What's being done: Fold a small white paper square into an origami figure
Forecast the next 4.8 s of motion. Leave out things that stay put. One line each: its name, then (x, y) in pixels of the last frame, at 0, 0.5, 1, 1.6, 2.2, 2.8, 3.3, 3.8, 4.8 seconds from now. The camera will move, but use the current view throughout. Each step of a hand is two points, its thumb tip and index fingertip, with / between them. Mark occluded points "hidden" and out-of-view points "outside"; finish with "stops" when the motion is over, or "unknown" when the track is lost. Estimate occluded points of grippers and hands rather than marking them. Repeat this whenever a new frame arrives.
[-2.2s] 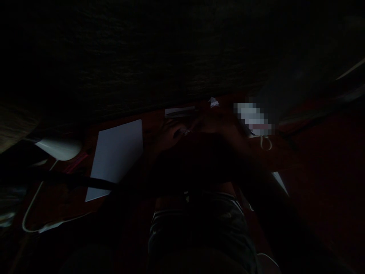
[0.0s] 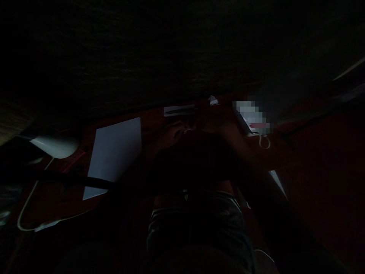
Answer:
left hand: (182, 132)/(188, 132) (181, 132)/(189, 132) (180, 133)/(187, 131) (180, 133)/(188, 130) (180, 133)/(187, 131) (180, 133)/(186, 130) (177, 132)/(182, 130) (178, 131)/(184, 133) (174, 134)/(183, 138)

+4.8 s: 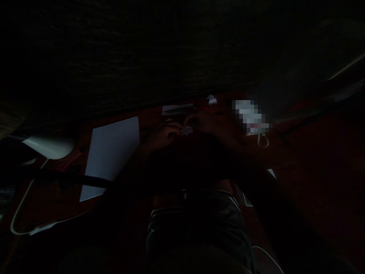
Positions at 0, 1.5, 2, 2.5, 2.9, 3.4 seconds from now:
left hand: (173, 134)/(181, 137) (177, 135)/(184, 135) (178, 134)/(189, 134) (178, 135)/(188, 134) (180, 137)/(191, 137) (180, 138)/(190, 136)
right hand: (188, 125)/(182, 127) (192, 133)/(187, 132) (191, 132)/(189, 133) (189, 126)/(186, 129) (193, 125)/(188, 127) (191, 124)/(188, 127)

